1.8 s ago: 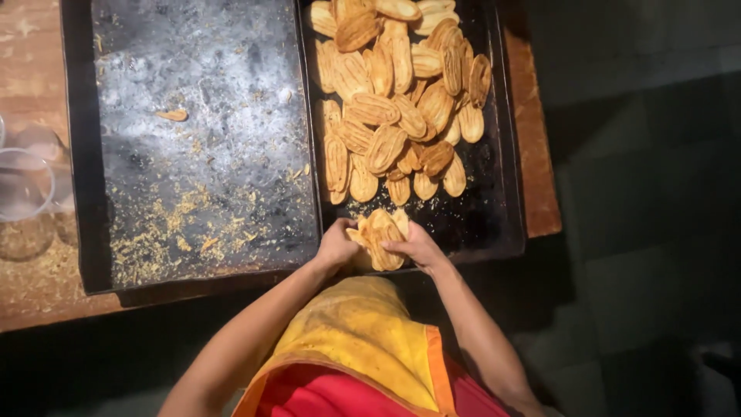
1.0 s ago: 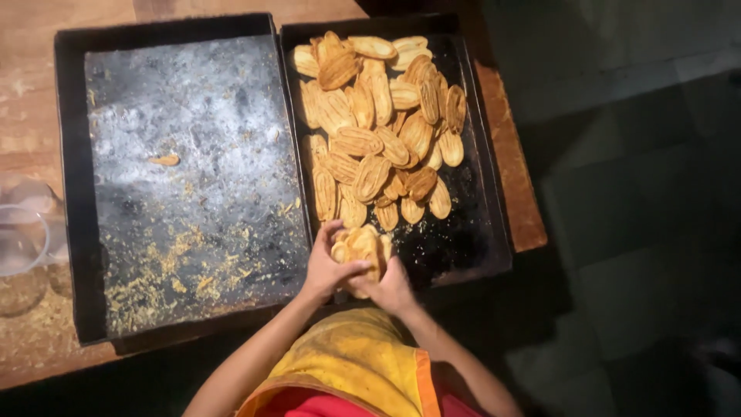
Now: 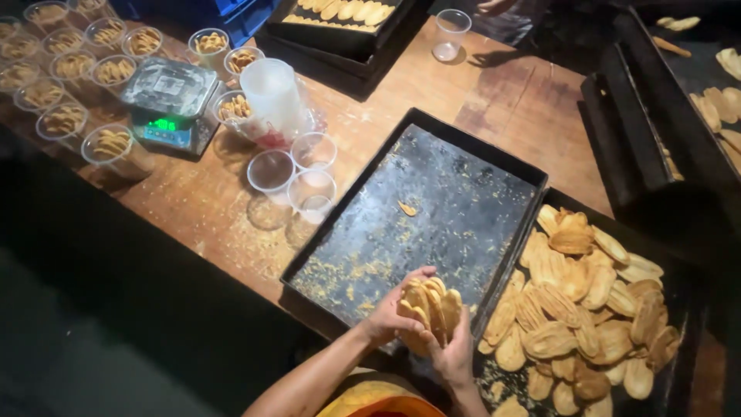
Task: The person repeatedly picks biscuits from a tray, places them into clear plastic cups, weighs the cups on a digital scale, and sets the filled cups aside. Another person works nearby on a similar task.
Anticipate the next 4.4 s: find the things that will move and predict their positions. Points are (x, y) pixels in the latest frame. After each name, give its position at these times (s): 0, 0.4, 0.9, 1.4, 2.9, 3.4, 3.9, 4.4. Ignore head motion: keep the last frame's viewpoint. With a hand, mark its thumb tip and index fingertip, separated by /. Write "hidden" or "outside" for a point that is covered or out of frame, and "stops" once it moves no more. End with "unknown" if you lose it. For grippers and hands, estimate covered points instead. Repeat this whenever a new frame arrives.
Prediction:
clear plastic cup: (313, 195) (313, 195) (300, 186) (293, 178) (283, 171) (291, 165) (298, 174) (281, 165)
stack of oval biscuits: (428, 310) (313, 196) (301, 186) (296, 181) (282, 170) (293, 165) (288, 165) (283, 165)
small bunch of oval biscuits: hidden hidden hidden (553, 335) (341, 212) (308, 151) hidden hidden
left hand: (421, 331)/(433, 274) (307, 219)/(318, 173) (290, 200)/(309, 172) (300, 196)/(304, 158) (336, 232)/(337, 180) (306, 195)/(295, 160) (304, 197)/(308, 148) (297, 195)/(302, 143)
right hand: (422, 332)/(448, 296) (289, 220)/(323, 182) (329, 223)/(364, 199) (523, 312)/(540, 324) (339, 228)/(338, 211) (314, 158)/(310, 141) (317, 183)/(323, 153) (334, 204)/(345, 198)

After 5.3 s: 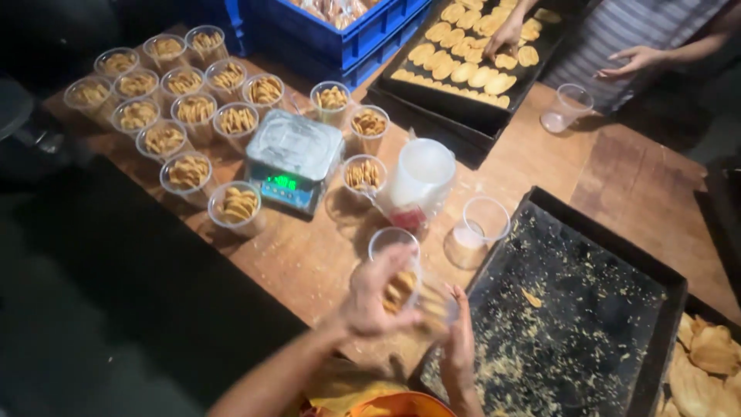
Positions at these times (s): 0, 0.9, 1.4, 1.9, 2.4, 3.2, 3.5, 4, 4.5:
clear plastic cup: (413, 297) (183, 31) (257, 86) (323, 223) (375, 332) (424, 329) (415, 338) (400, 333) (408, 336)
stack of oval biscuits: (405, 294) (188, 35) (261, 86) hidden hidden (428, 329) (420, 342) (404, 344) (408, 337)
single oval biscuit: hidden hidden hidden hidden outside outside (503, 385) (401, 319) hidden
left hand: (416, 311)/(414, 243) (209, 35)/outside (296, 103)/(288, 48) unknown
right hand: (459, 322)/(459, 288) (382, 335)/(389, 326) (345, 330)/(359, 321) (390, 380)/(394, 371) outside outside/(659, 412) (525, 412)/(512, 375) (413, 329)/(414, 317) (407, 351)/(413, 302)

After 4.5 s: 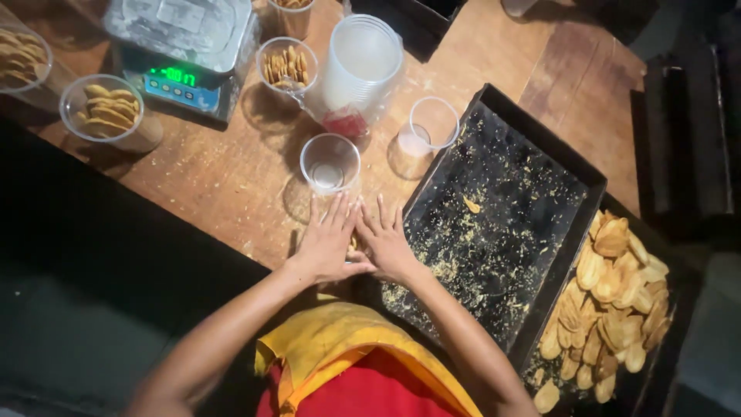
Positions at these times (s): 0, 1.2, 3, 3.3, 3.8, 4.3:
clear plastic cup: (353, 243) (262, 194) outside (168, 18) (209, 146) hidden
stack of oval biscuits: (353, 244) (266, 184) outside (190, 36) hidden hidden
left hand: (373, 267)/(357, 200) (285, 199)/(286, 132) outside (202, 54)/(209, 8) (284, 158)/(318, 128) (361, 118)/(365, 116)
right hand: (354, 256)/(357, 209) (325, 210)/(302, 202) (311, 287)/(304, 283) (298, 291)/(310, 281) (414, 335)/(432, 327) (577, 368)/(585, 364)

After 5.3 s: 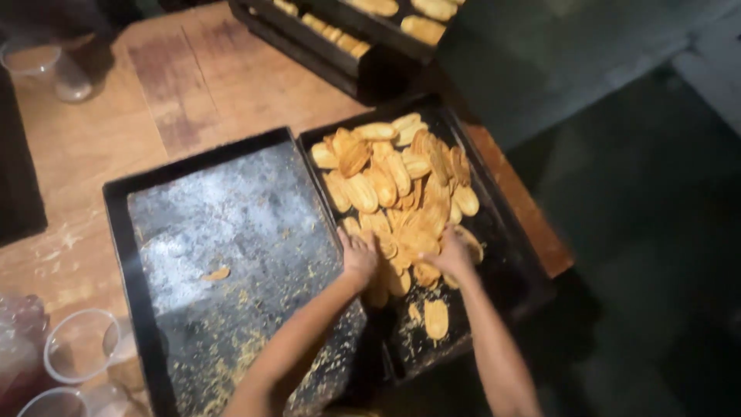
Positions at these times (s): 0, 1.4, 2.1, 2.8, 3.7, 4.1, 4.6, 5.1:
stack of oval biscuits: (405, 237) (402, 278) (409, 285) (363, 290) (338, 357) (344, 343) (336, 335) (344, 273)
handful of oval biscuits: hidden hidden hidden hidden (410, 213) (402, 202) (415, 219) (403, 280)
left hand: (372, 253)/(369, 230) (408, 305)/(383, 255) (406, 310)/(396, 268) (354, 278)/(363, 270) (323, 348)/(334, 328) (329, 341)/(338, 320) (318, 333)/(328, 315) (346, 272)/(340, 253)
right hand: (419, 256)/(443, 225) (402, 276)/(397, 268) (416, 281)/(411, 257) (409, 255)/(416, 232) (427, 202)/(437, 210) (392, 201)/(415, 192) (424, 217)/(441, 210) (412, 280)/(412, 250)

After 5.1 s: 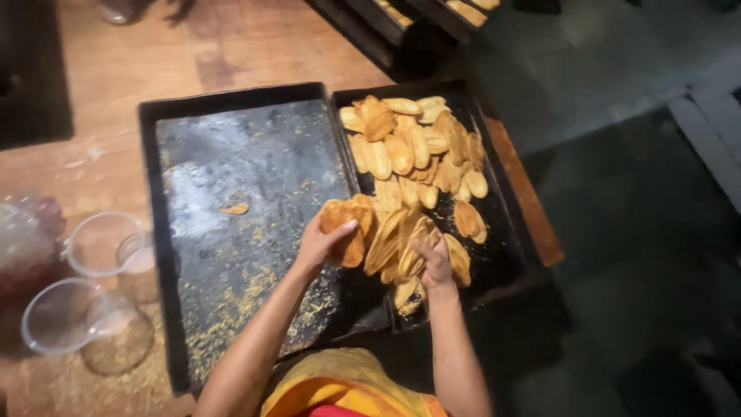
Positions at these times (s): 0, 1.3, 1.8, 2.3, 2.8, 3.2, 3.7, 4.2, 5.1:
stack of oval biscuits: (348, 229) (184, 324) (218, 322) (220, 322) (222, 320) (228, 318) (225, 337) (197, 339) (64, 311)
handful of oval biscuits: (402, 243) hidden hidden hidden hidden hidden (255, 336) (256, 323) (439, 256)
left hand: (351, 226)/(346, 211) (185, 345)/(168, 293) (224, 357)/(199, 291) (233, 353)/(197, 299) (231, 345)/(210, 302) (229, 332)/(213, 288) (219, 347)/(214, 305) (183, 348)/(196, 314) (80, 325)/(27, 289)
right hand: (412, 242)/(413, 218) (171, 362)/(199, 297) (212, 357)/(248, 286) (221, 356)/(232, 289) (222, 353)/(237, 289) (234, 340)/(248, 287) (242, 347)/(260, 316) (264, 325)/(261, 312) (447, 247)/(461, 239)

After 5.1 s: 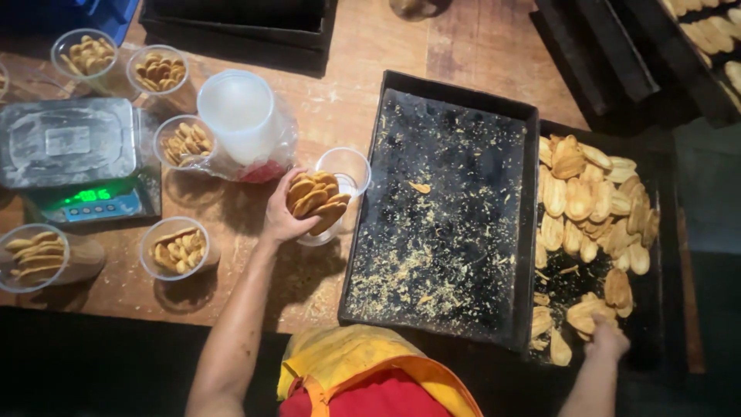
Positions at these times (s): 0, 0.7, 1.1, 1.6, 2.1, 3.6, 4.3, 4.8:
clear plastic cup: (315, 226) (315, 226) (294, 213) (301, 204) (305, 203) (408, 284) (396, 265) (310, 242)
stack of oval biscuits: (316, 199) (311, 195) (308, 198) (320, 191) (321, 190) (380, 270) (358, 261) (300, 241)
handful of oval biscuits: (591, 314) (570, 323) (570, 323) (570, 323) (570, 323) (570, 323) (570, 323) hidden
left hand: (320, 217)/(303, 169) (318, 216)/(294, 164) (318, 218)/(304, 168) (325, 207)/(305, 153) (332, 211)/(305, 155) (378, 296)/(364, 215) (377, 257)/(368, 216) (322, 251)/(281, 222)
right hand: (603, 309)/(618, 309) (311, 218)/(335, 173) (306, 217)/(332, 177) (333, 203)/(345, 180) (317, 221)/(346, 178) (414, 271)/(410, 243) (561, 198)/(575, 188) (571, 205)/(583, 203)

